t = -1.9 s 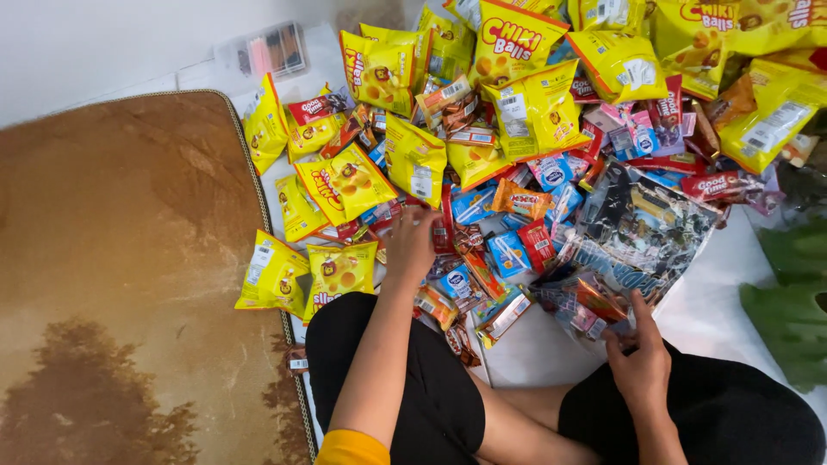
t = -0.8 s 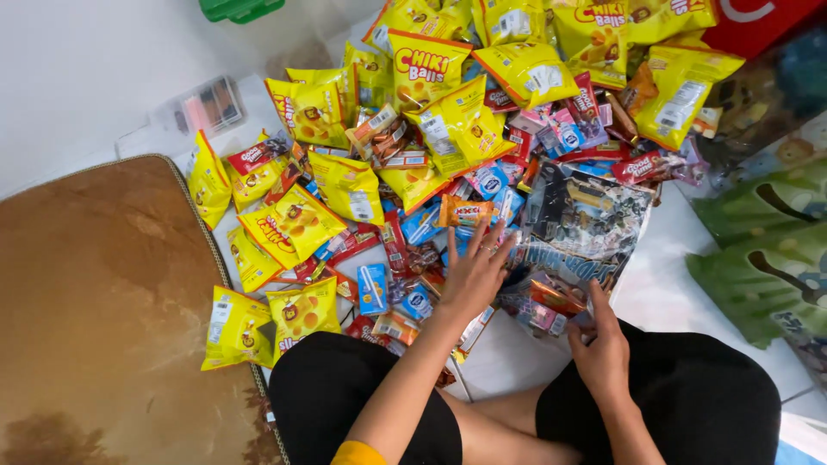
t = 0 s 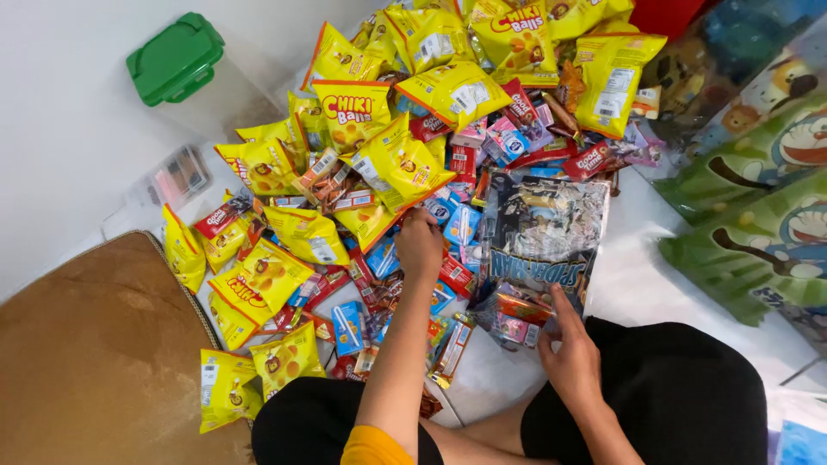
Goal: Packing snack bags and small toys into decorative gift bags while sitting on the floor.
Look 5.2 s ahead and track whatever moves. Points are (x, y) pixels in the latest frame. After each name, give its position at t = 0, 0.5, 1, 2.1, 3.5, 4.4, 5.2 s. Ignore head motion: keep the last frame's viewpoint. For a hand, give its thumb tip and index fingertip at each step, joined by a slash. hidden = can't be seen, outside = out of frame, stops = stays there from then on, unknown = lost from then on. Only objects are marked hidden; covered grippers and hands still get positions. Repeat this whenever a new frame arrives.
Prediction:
Spider-Man gift bag: (540, 256) (543, 258) (547, 265) (533, 273) (533, 286) (523, 251) (538, 236)
small brown wrapped candy: hidden (437, 245) (525, 321) hidden hidden hidden hidden
left hand: (433, 227)/(435, 223) (433, 255)/(431, 248) (526, 329)/(527, 321) (479, 326)/(489, 301) (455, 251)/(428, 195) (402, 166)/(373, 120) (401, 197)/(373, 164)
right hand: (548, 337)/(555, 286) (543, 336)/(552, 290) (546, 341)/(552, 290) (557, 346)/(560, 289) (630, 297)/(603, 141) (650, 243)/(619, 120) (631, 216)/(610, 102)

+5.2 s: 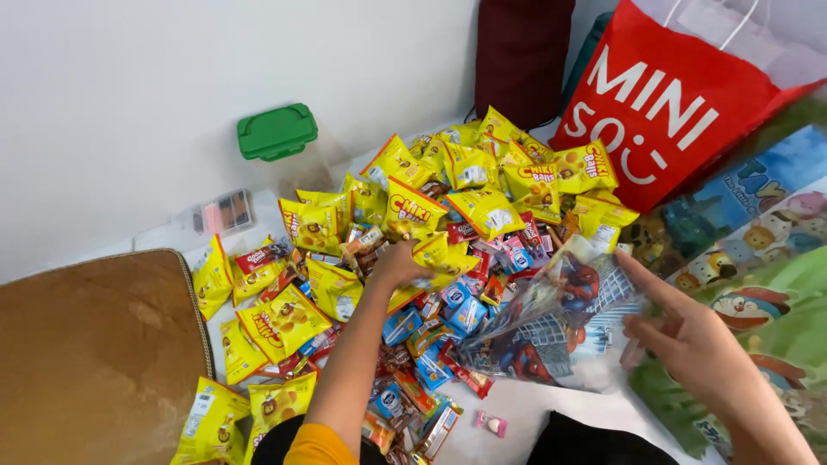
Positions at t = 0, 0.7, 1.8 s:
Spider-Man gift bag: (562, 323) (560, 344) (578, 364)
yellow Chiki Balls snack bag: (443, 260) (525, 202) (574, 395)
left hand: (438, 275)/(417, 245) (512, 244)/(499, 195) (578, 346)/(554, 323)
right hand: (626, 321)/(617, 249) (627, 348)/(617, 273) (650, 352)/(644, 282)

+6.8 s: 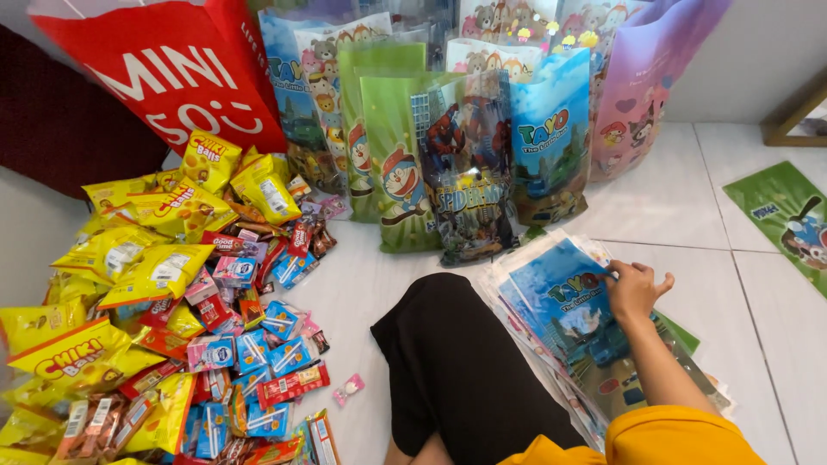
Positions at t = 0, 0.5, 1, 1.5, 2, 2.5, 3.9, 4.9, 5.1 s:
blue Tayo gift bag: (588, 310) (475, 231) (129, 363) (258, 461) (331, 396) (288, 356) (280, 373) (267, 375) (256, 389)
right hand: (609, 277)/(609, 270) (483, 225)/(495, 210) (173, 375)/(157, 382) (318, 421)/(299, 454) (366, 374)/(347, 387) (355, 373)/(350, 356) (351, 395)/(341, 371) (341, 380)/(322, 370) (337, 390)/(307, 379)

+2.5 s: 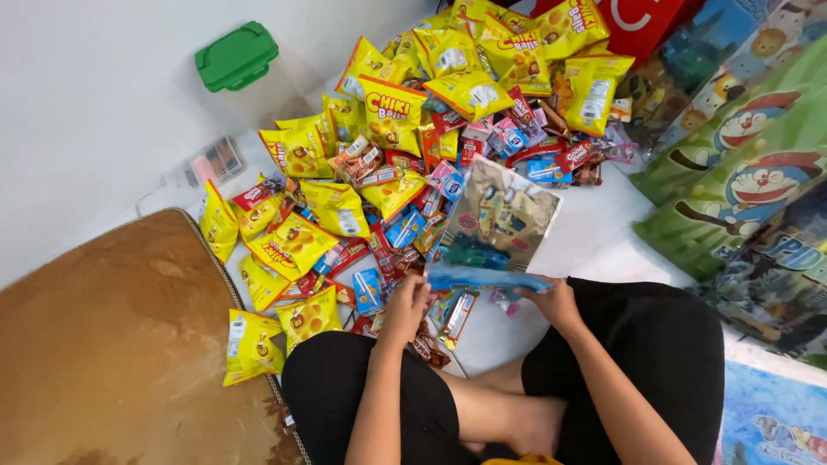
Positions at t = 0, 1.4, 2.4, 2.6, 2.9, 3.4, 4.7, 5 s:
blue Tayo gift bag: (491, 232) (482, 239) (481, 232) (470, 234) (476, 233) (479, 235) (538, 222) (539, 219)
blue wafer stick packet: (368, 291) (368, 291) (368, 291) (368, 291) (362, 278) (330, 256) (540, 272) (543, 275)
left hand: (432, 287)/(430, 285) (457, 318)/(431, 266) (447, 293)/(456, 268) (452, 292)/(451, 268) (383, 279)/(351, 272) (342, 252)/(340, 244) (512, 266)/(521, 263) (511, 270)/(523, 258)
right hand: (514, 293)/(521, 277) (500, 303)/(507, 281) (518, 288)/(513, 267) (512, 292)/(497, 262) (518, 290)/(510, 253) (520, 288)/(511, 249) (553, 283)/(543, 242) (558, 279)/(550, 244)

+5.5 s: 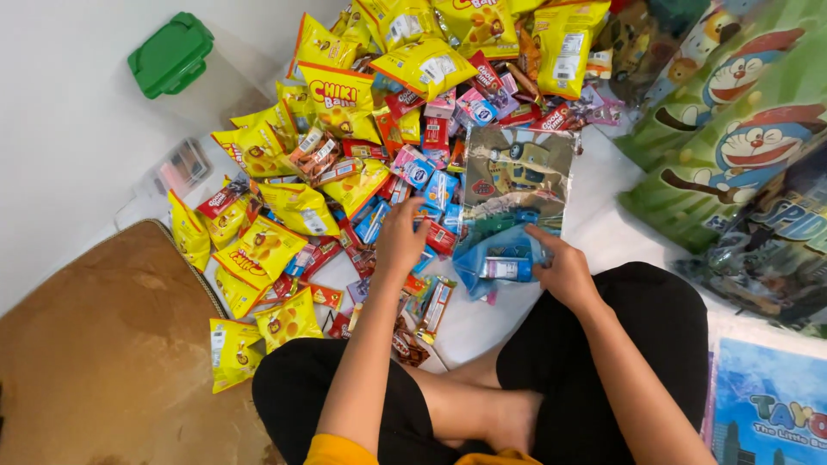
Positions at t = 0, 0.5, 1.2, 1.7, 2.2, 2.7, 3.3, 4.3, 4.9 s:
orange snack packet: hidden (384, 222) (518, 251) (508, 252) (508, 255) (498, 257) (498, 257) hidden hidden
red snack packet: (438, 238) (438, 238) (438, 238) (438, 238) (438, 238) (438, 246) (392, 206) (519, 251) (504, 251)
left hand: (429, 225)/(425, 204) (397, 229)/(380, 219) (508, 260)/(507, 242) (493, 252)/(496, 253) (490, 255)/(493, 256) (425, 251)/(432, 232) (391, 223)/(394, 216) (490, 255)/(492, 254) (490, 255)/(489, 259)

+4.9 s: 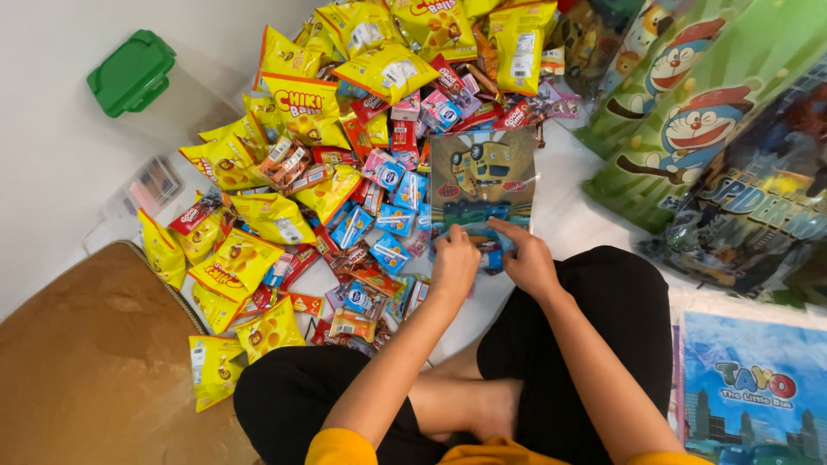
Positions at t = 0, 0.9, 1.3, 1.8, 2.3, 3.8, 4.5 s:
long orange and gold wafer bar: (415, 300) (419, 291) (421, 288) (424, 255) (489, 247) (475, 250) (475, 250)
small pink candy packet: (463, 289) (463, 289) (463, 289) (463, 289) (463, 289) (421, 269) (426, 224)
left hand: (465, 246)/(464, 250) (431, 242)/(435, 235) (420, 300)/(413, 279) (418, 256)/(406, 243) (473, 249)/(483, 249) (419, 282)/(413, 269) (427, 241)/(416, 237)

